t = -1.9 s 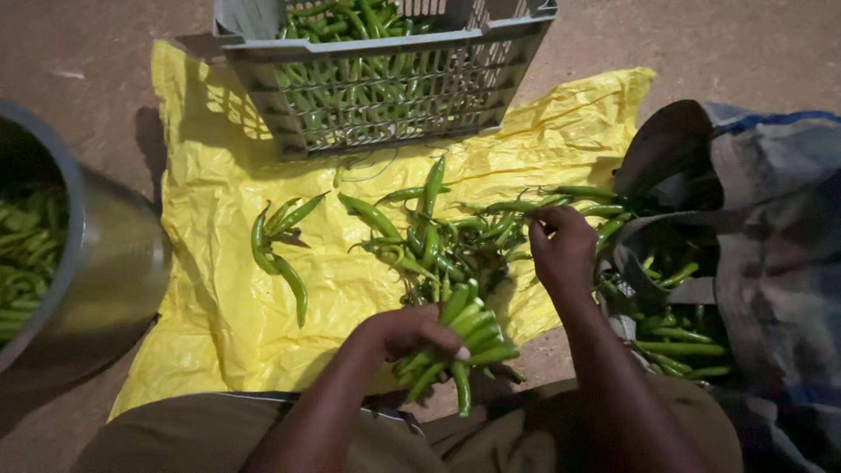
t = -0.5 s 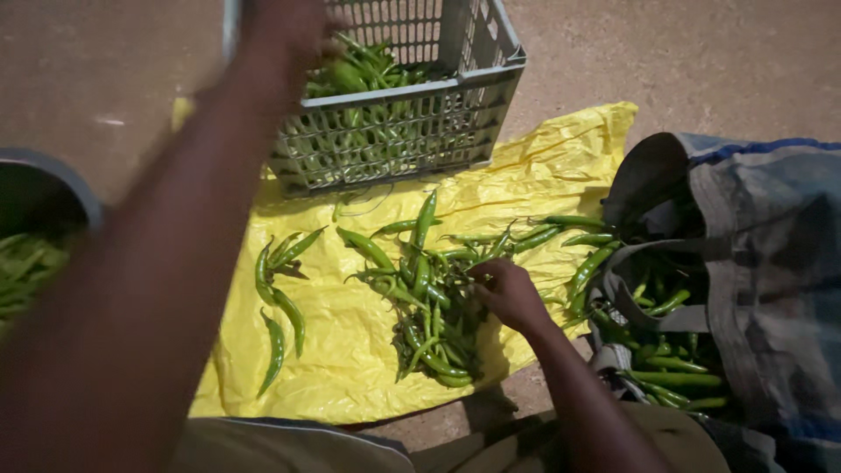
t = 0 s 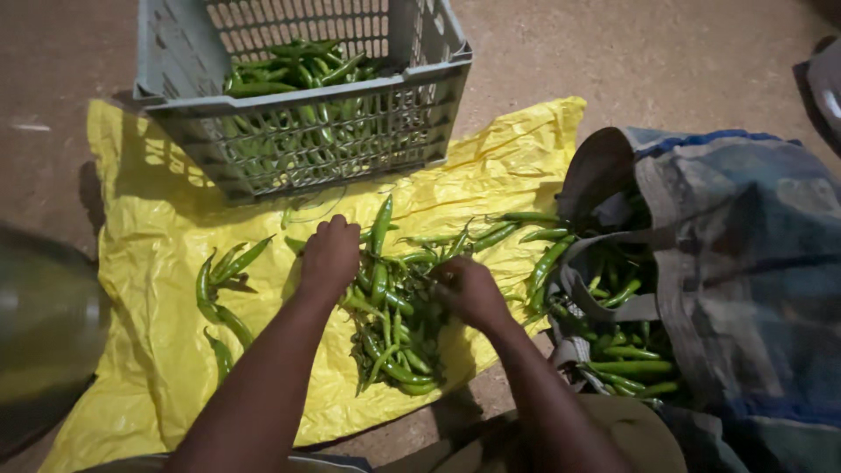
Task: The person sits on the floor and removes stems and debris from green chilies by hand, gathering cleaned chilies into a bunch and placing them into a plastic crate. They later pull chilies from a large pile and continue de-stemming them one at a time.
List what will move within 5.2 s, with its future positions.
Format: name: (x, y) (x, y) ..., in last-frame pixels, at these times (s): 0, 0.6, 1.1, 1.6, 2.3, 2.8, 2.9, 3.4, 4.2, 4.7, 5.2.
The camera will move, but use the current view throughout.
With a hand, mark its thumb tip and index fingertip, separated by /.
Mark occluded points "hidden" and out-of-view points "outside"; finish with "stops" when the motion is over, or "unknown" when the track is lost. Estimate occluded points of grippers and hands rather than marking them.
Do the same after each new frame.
thick glossy green chili: (381, 225) (358, 243) stops
dark green chili: hidden (516, 235) (515, 226) (477, 241) (463, 249) (460, 261) (441, 278) (413, 324) hidden hidden hidden
slender green chili: hidden hidden (167, 283) (185, 304) (208, 329) stops
left hand: (352, 237)/(358, 226) (329, 272)/(333, 255) (201, 301)/(184, 261) (232, 300)/(203, 308) (220, 300)/(234, 291) (276, 295)/(263, 274) (359, 317)/(343, 286) (410, 344)/(415, 347) (366, 297)/(378, 302) (386, 313)/(392, 318) (378, 312)/(381, 306)
right hand: (438, 290)/(437, 272) (531, 252)/(533, 242) (497, 255)/(502, 248) (472, 266)/(482, 252) (465, 270)/(476, 263) (447, 272)/(450, 273) (430, 293)/(433, 295) (422, 297)/(421, 310) (400, 290)/(388, 262) (402, 297)/(402, 301) (423, 272)/(427, 252)

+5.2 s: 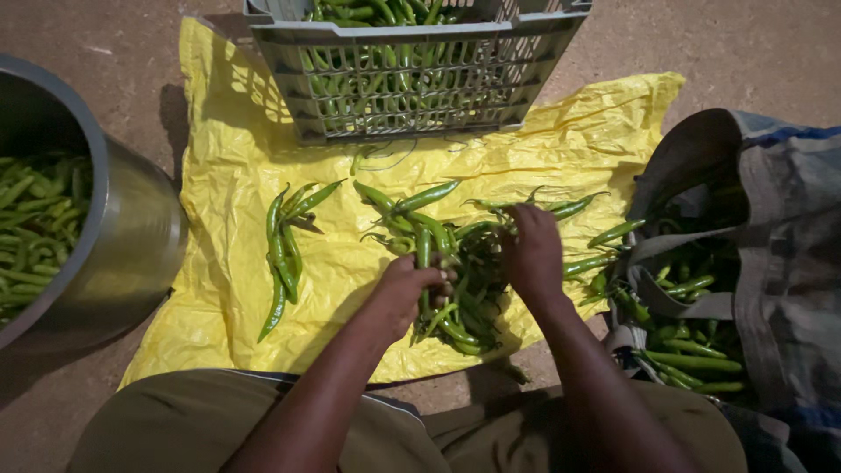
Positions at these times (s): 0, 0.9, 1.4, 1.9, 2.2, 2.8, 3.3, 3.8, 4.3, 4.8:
bunch of green chilies: (428, 260) (424, 242) (345, 215) (385, 222) (416, 236) (430, 254) (397, 235) (397, 240) (422, 245) (406, 237)
thick glossy green chili: (427, 197) (427, 197) (427, 197) (427, 197) (427, 197) (427, 197) (427, 197) (443, 199) (455, 202) (455, 202)
long curved green chili: hidden (440, 277) (276, 253) stops
left hand: (446, 268)/(448, 263) (445, 250)/(453, 248) (370, 222)/(358, 223) (406, 232)/(408, 232) (431, 237)/(440, 231) (450, 270)/(443, 265) (422, 253)/(412, 246) (424, 238)/(416, 233) (438, 259)/(433, 248) (425, 259)/(416, 239)
right hand: (493, 236)/(501, 216) (487, 233)/(487, 240) (455, 271)/(464, 249) (466, 253)/(469, 263) (447, 280)/(453, 301) (467, 252)/(469, 265) (449, 277)/(448, 246) (453, 278)/(437, 265) (461, 265)/(462, 275) (459, 278)/(431, 232)

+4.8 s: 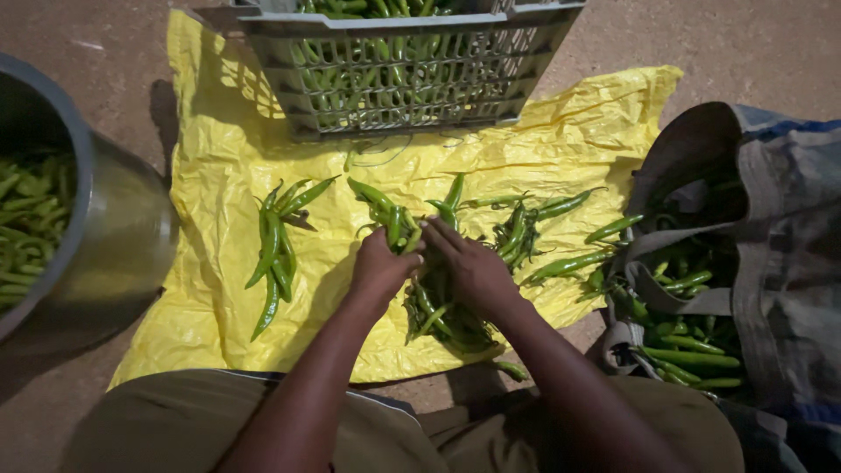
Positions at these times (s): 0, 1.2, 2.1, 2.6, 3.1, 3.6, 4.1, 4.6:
bunch of green chilies: (401, 234) (437, 260) (422, 249) (403, 232) (439, 264) (432, 264) (434, 267) (398, 232)
thick glossy green chili: (453, 196) (453, 196) (453, 196) (455, 224) (472, 270) hidden hidden hidden
left hand: (420, 256)/(411, 236) (454, 275)/(455, 249) (437, 261)/(433, 236) (437, 245)/(425, 228) (458, 284)/(450, 257) (451, 273)/(443, 253) (445, 292)/(453, 264) (414, 236)/(414, 235)
right hand: (455, 275)/(426, 229) (469, 242)/(461, 249) (457, 254)/(462, 230) (480, 244)/(485, 226) (480, 239)/(471, 240) (473, 245)/(474, 245) (480, 240)/(468, 244) (486, 228)/(506, 238)

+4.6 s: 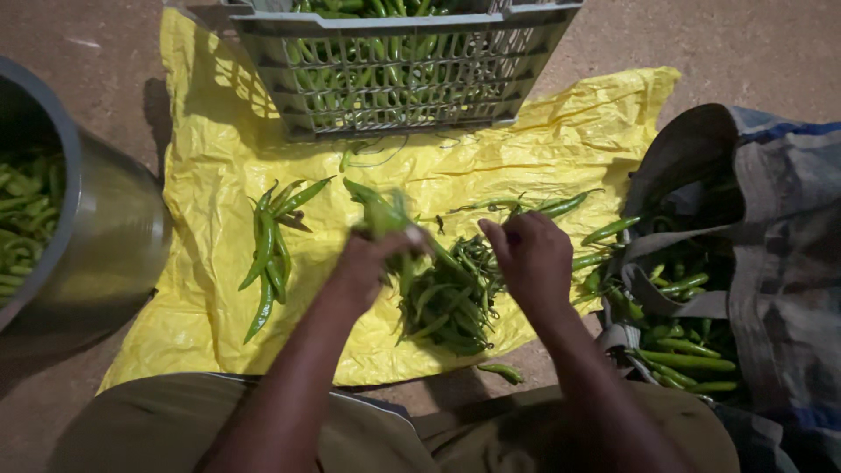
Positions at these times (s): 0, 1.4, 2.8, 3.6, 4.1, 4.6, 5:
bunch of green chilies: (393, 234) (435, 265) (377, 229) (405, 245) (415, 259) (413, 257) (395, 243)
left hand: (409, 238)/(409, 238) (438, 282)/(430, 233) (402, 236)/(402, 218) (422, 255)/(417, 244) (429, 276)/(432, 257) (427, 273)/(428, 248) (413, 253)/(416, 243)
right hand: (481, 230)/(502, 241) (456, 264)/(455, 248) (417, 289)/(418, 283) (453, 249)/(480, 254) (458, 257)/(457, 261) (466, 273)/(482, 276) (454, 305)/(464, 300)

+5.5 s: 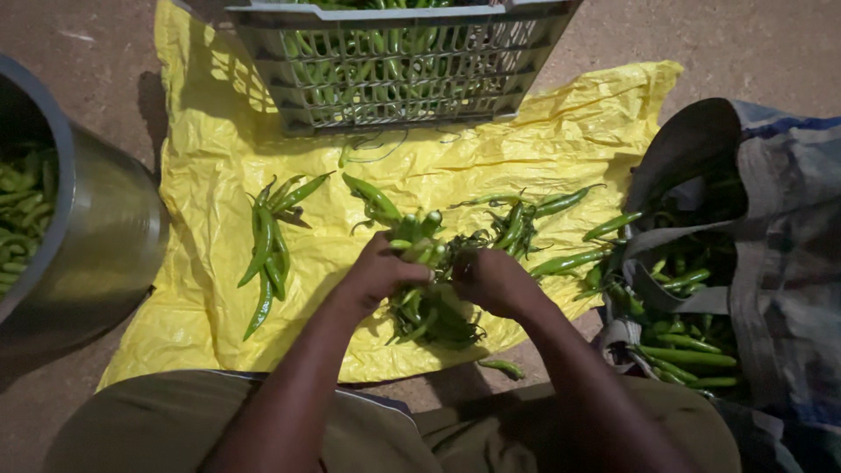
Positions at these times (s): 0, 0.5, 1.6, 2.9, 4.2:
right hand: (446, 288)/(459, 282) (458, 249)/(454, 253) (449, 262)/(452, 259) (490, 244)/(484, 197) (461, 236)/(468, 240)

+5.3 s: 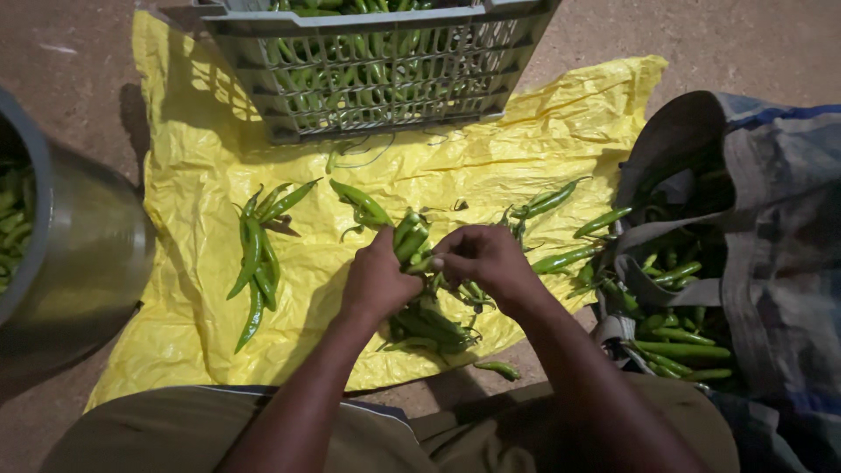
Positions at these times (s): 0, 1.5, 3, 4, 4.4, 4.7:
bunch of green chilies: (411, 250) (380, 250) (397, 263) (389, 258) (383, 256) (380, 255)
pale green chili: hidden (422, 243) hidden (288, 271) stops
left hand: (422, 280)/(399, 242) (386, 231)/(394, 223) (416, 270)/(412, 250) (408, 256)/(410, 243) (409, 250)/(414, 247) (406, 245)/(410, 244)
right hand: (433, 263)/(433, 260) (459, 250)/(454, 236) (476, 251)/(468, 224) (438, 268)/(426, 254) (536, 238)/(531, 199) (519, 226)/(523, 219)

